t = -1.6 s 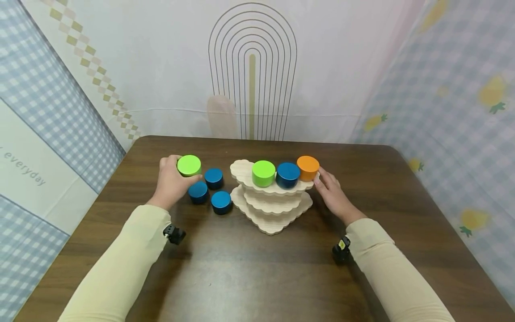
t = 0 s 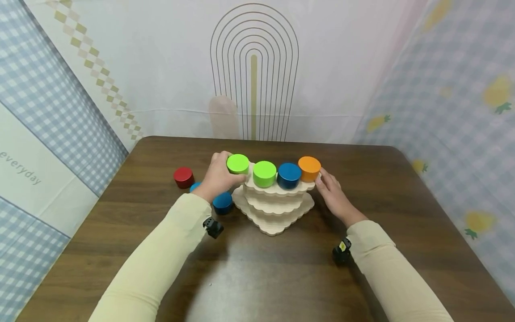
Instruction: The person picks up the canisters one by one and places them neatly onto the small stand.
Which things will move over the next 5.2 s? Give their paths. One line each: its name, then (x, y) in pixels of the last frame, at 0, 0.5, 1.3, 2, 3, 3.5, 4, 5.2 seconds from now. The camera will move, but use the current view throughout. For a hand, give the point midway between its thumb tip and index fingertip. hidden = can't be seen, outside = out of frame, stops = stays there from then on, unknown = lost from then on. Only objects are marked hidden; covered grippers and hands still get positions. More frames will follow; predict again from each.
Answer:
left hand: (242, 168) (245, 168) (237, 166) (211, 171) (204, 187) (203, 190) (203, 191) (205, 184)

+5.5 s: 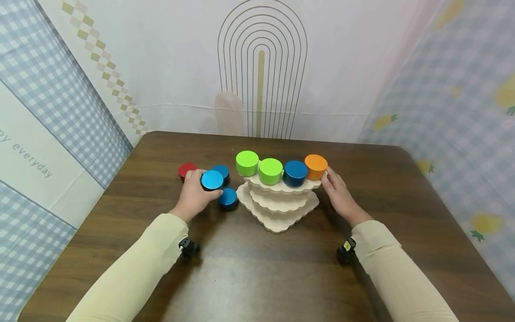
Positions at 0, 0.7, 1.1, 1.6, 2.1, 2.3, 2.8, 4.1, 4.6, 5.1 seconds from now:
blue metal canister: (212, 182) (228, 187) (242, 192) (245, 194) (253, 193) (256, 191) stops
left hand: (216, 182) (232, 188) (246, 195) (250, 197) (257, 193) (260, 192) (262, 188) (241, 191) (208, 175) (193, 170)

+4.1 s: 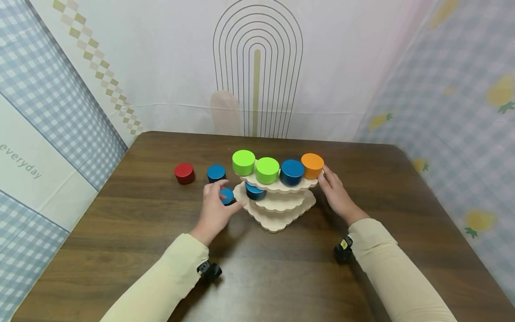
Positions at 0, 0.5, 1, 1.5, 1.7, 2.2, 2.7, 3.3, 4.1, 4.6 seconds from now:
red metal canister: (184, 174) (184, 174) (184, 174) (184, 174) (184, 174) (185, 171) (185, 171) (179, 171) (187, 169) (205, 171)
left hand: (237, 190) (205, 175) (190, 170) (185, 170) (186, 170) (187, 171) (187, 172) (182, 171) (190, 169) (208, 172)

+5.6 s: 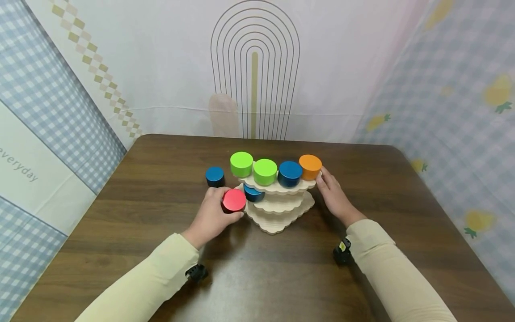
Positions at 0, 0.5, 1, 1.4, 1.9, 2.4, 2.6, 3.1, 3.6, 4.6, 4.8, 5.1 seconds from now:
red metal canister: (234, 201) (256, 212) (267, 210) (273, 208) (279, 208) (287, 204) (290, 202) (293, 199) stops
left hand: (240, 202) (261, 212) (271, 211) (276, 209) (281, 209) (286, 207) (287, 206) (289, 205) (293, 205) (276, 210) (265, 212) (247, 208)

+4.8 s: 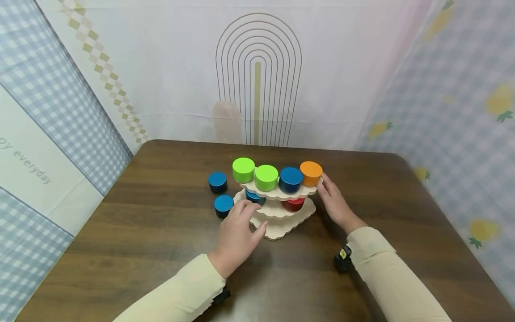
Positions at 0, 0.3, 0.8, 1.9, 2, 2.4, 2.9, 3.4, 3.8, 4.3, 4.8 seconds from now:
blue metal canister: (224, 206) (224, 206) (224, 206) (224, 205) (224, 205) (224, 206) (223, 204) (221, 202) (231, 206) (236, 206) (243, 203)
left hand: (266, 216) (248, 212) (231, 204) (227, 202) (227, 202) (228, 203) (225, 204) (225, 203) (234, 207) (240, 207) (246, 203)

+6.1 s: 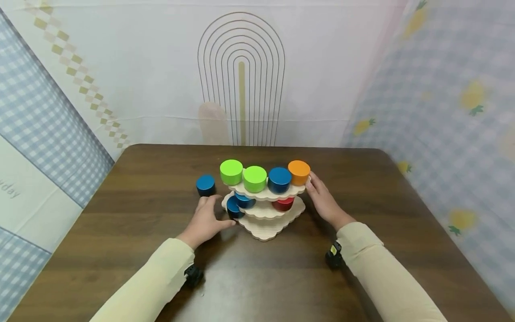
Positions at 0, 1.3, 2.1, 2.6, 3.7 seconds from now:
left hand: (229, 208) (202, 183) (207, 182) (210, 182) (204, 186)

